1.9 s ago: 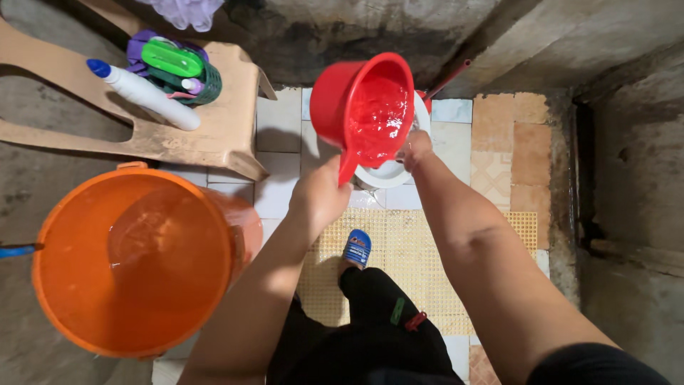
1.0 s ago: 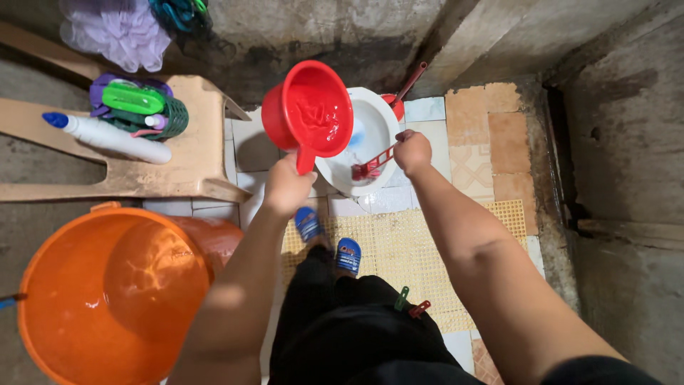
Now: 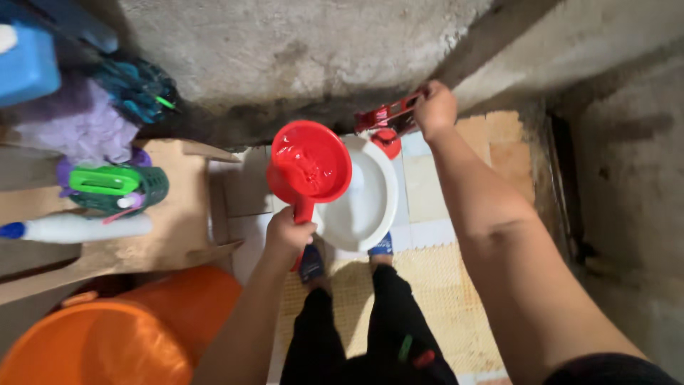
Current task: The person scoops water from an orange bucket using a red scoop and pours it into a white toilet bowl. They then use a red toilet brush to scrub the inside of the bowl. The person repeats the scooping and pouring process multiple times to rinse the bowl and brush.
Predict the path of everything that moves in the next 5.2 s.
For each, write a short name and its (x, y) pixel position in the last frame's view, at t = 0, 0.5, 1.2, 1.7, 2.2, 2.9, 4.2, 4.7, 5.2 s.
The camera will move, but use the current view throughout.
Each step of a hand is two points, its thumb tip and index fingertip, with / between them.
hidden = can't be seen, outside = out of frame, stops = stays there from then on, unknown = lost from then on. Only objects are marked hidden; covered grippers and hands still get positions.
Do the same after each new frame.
red plastic water scoop: (309, 166) (356, 124) (369, 128) (362, 149) (386, 141) (336, 93) (395, 147) (388, 133) (299, 155)
red toilet brush: (390, 113) (397, 103) (398, 115) (417, 105) stops
left hand: (315, 223)/(311, 218) (368, 172)/(360, 167) (379, 172)/(373, 168) (376, 206)/(367, 197) (350, 223)/(350, 213) (318, 171)/(319, 171) (359, 246)/(359, 227) (355, 238)/(355, 224) (357, 245)/(353, 228)
right hand: (424, 96)/(421, 90) (422, 83)/(419, 79) (425, 89)/(427, 82) (395, 156)/(392, 164) (380, 181)/(375, 171) (332, 104)/(322, 101) (372, 187)/(368, 192) (382, 170)/(380, 166) (342, 198)/(334, 200)

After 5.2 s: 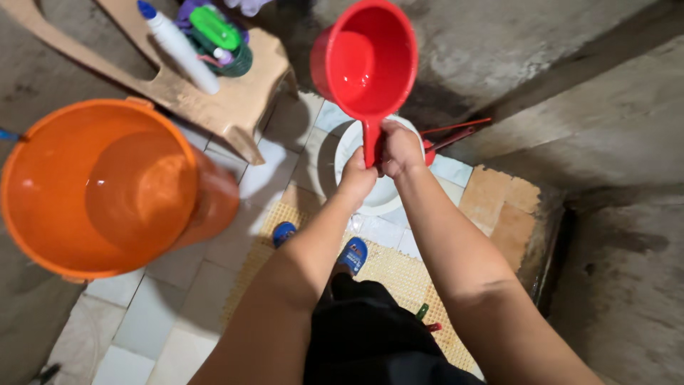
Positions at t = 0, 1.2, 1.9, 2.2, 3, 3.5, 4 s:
red plastic water scoop: (367, 64) (177, 187) (115, 193) (130, 159) (386, 69) (360, 86) (346, 90)
left hand: (378, 167)/(380, 152) (158, 229)/(164, 225) (112, 225)/(117, 224) (99, 187)/(104, 182) (322, 130)/(326, 128) (304, 144)/(305, 141) (271, 160)/(278, 157)
right hand: (383, 121)/(375, 120) (191, 216)/(195, 214) (148, 228)/(151, 220) (165, 211)/(171, 201) (382, 113)/(385, 107) (351, 112)/(353, 104) (337, 129)/(337, 125)

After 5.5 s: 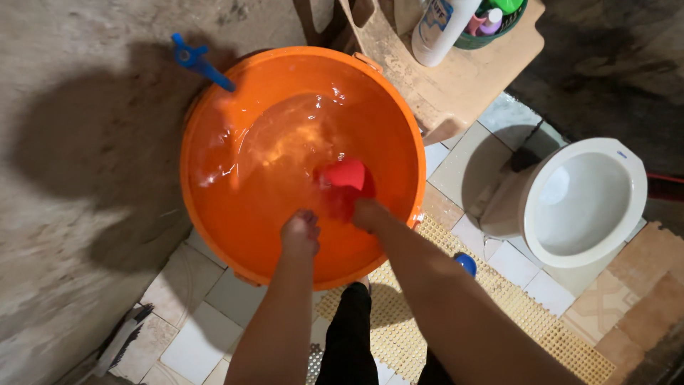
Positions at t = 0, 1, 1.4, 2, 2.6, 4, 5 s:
red plastic water scoop: (344, 186) (533, 167) (634, 181) (612, 150) (407, 145) (376, 185) (680, 334)
left hand: (305, 212)/(304, 217) (462, 160)/(466, 156) (532, 180)/(525, 175) (497, 179)/(496, 175) (368, 181)/(374, 172) (308, 197)/(307, 193) (545, 254)/(543, 255)
right hand: (358, 221)/(355, 206) (513, 245)/(517, 231) (597, 217)/(594, 210) (583, 196)/(583, 193) (438, 216)/(434, 202) (408, 272)/(408, 253) outside

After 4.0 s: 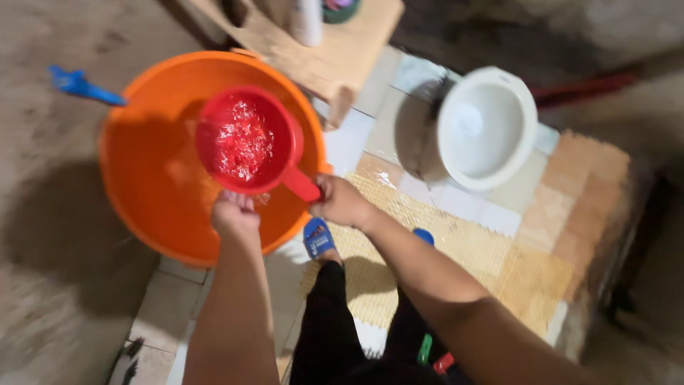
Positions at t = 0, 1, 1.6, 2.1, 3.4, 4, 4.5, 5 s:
red plastic water scoop: (252, 142) (568, 183) (550, 265) (517, 223) (652, 237) (608, 271) (451, 208) (276, 174)
left hand: (236, 188)/(235, 185) (467, 166)/(467, 167) (469, 228)/(471, 230) (469, 217)/(473, 219) (481, 218)/(478, 215) (424, 230)/(422, 226) (357, 218)/(359, 215) (288, 197)/(297, 191)
right hand: (311, 209)/(309, 194) (572, 270)/(578, 262) (552, 318)/(551, 316) (515, 264)/(514, 262) (658, 264)/(652, 266) (569, 278)/(570, 284) (453, 251)/(451, 248) (315, 225)/(312, 209)

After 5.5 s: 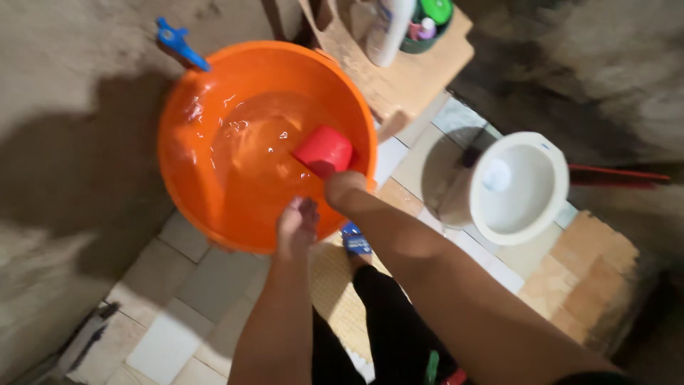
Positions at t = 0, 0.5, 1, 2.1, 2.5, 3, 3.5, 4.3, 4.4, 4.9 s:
red plastic water scoop: (324, 152) (324, 167) (303, 162) (600, 172) (632, 149) outside outside (649, 189) (647, 198) (669, 197)
left hand: (297, 195)/(300, 202) (273, 204)/(279, 204) (257, 195)/(256, 199) (587, 202)/(582, 189) (600, 181)/(597, 179) (612, 155)/(617, 140) (674, 159)/(667, 163) (618, 198)/(604, 199) (610, 200)/(598, 202) (584, 192)/(577, 191)
right hand: (334, 193)/(336, 193) (335, 206)/(337, 206) (334, 218)/(334, 210) (553, 206)/(542, 198) (659, 202)/(616, 183) outside outside (678, 240)/outside (666, 260)/(669, 262) (631, 206)/(627, 213)

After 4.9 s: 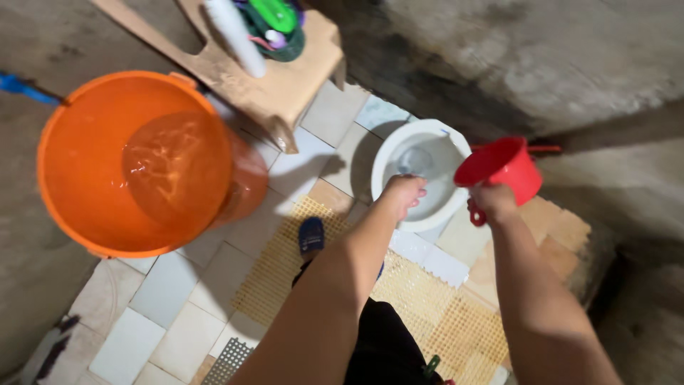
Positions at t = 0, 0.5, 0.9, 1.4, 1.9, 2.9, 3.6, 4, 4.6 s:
red plastic water scoop: (498, 173) (455, 100) (355, 130) (142, 166) (195, 173) outside outside outside outside
left hand: (424, 181)/(423, 180) (367, 169)/(370, 167) (329, 181)/(333, 175) (202, 197)/(205, 191) (170, 229)/(172, 227) (91, 270)/(88, 268) outside outside outside
right hand: (470, 187)/(469, 195) (426, 129)/(422, 128) (359, 168)/(357, 164) (184, 196)/(188, 188) (220, 202)/(223, 193) (11, 293)/(11, 270) outside (80, 265)/(69, 271) outside

